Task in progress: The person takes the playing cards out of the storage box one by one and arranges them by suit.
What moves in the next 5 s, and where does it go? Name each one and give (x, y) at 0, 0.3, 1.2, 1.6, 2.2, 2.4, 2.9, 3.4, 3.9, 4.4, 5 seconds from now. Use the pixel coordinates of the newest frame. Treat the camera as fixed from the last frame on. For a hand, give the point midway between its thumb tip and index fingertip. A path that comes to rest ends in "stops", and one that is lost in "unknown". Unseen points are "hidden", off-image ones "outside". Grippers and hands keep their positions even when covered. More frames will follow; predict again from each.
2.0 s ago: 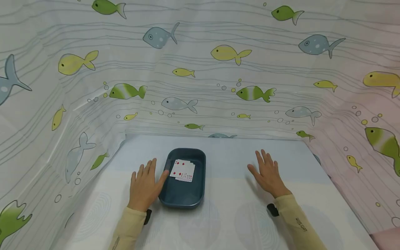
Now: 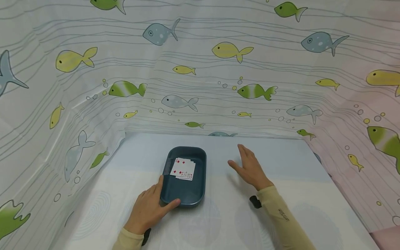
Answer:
right hand: (231, 154) (221, 154) (199, 157) (191, 159) (182, 160) (179, 162) (175, 165) stops

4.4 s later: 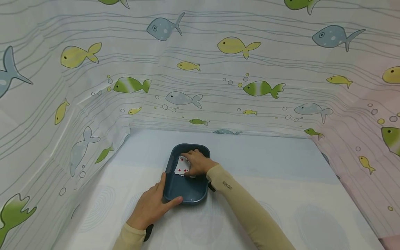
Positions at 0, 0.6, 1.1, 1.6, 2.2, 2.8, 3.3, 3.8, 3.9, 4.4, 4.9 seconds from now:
four of diamonds playing card: (182, 165) (183, 166) (183, 165) (185, 167) (193, 166) (204, 166) (221, 164) (226, 168) (226, 169) (224, 172) (225, 173)
right hand: (178, 165) (179, 165) (179, 164) (180, 167) (188, 166) (199, 166) (217, 164) (222, 168) (221, 170) (219, 174) (219, 174)

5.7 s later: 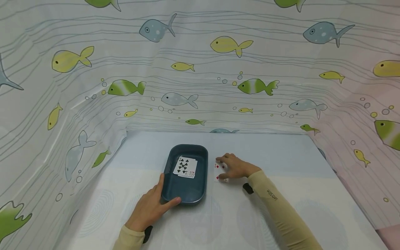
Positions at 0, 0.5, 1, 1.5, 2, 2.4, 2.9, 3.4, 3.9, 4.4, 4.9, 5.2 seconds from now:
right hand: (214, 169) (210, 158) (203, 153) (194, 151) (185, 154) (180, 161) (178, 164) stops

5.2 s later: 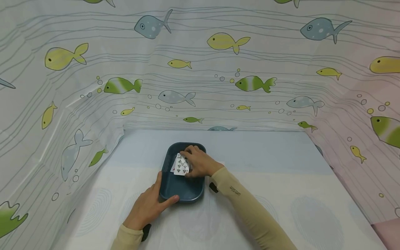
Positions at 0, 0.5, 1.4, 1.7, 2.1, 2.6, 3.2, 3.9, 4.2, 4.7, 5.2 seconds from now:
black clubs playing card: (182, 164) (186, 162) (202, 161) (210, 160) (220, 162) (231, 166) (234, 170) stops
right hand: (178, 164) (182, 162) (198, 161) (206, 160) (216, 162) (227, 167) (230, 170) (231, 172) (231, 171) (229, 168) (221, 160)

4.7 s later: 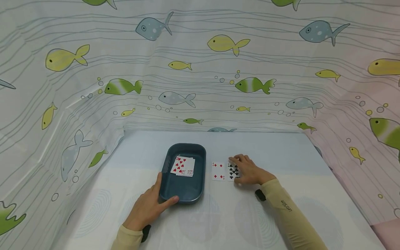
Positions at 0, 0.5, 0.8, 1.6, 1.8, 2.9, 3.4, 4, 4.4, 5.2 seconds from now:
right hand: (229, 169) (221, 161) (216, 159) (201, 157) (197, 157) (178, 161) (175, 164) stops

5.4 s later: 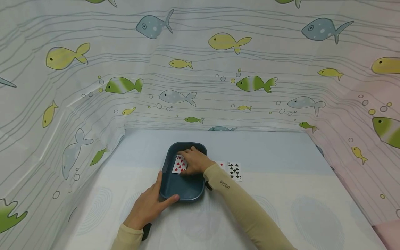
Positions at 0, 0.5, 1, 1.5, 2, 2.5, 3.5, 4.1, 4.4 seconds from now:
red hearts playing card: (180, 165) (180, 164) (180, 162) (182, 163) (185, 162) (189, 163) (209, 161) (227, 162) (235, 165)
right hand: (175, 164) (174, 164) (175, 162) (177, 163) (180, 161) (184, 162) (204, 162) (223, 163) (231, 165)

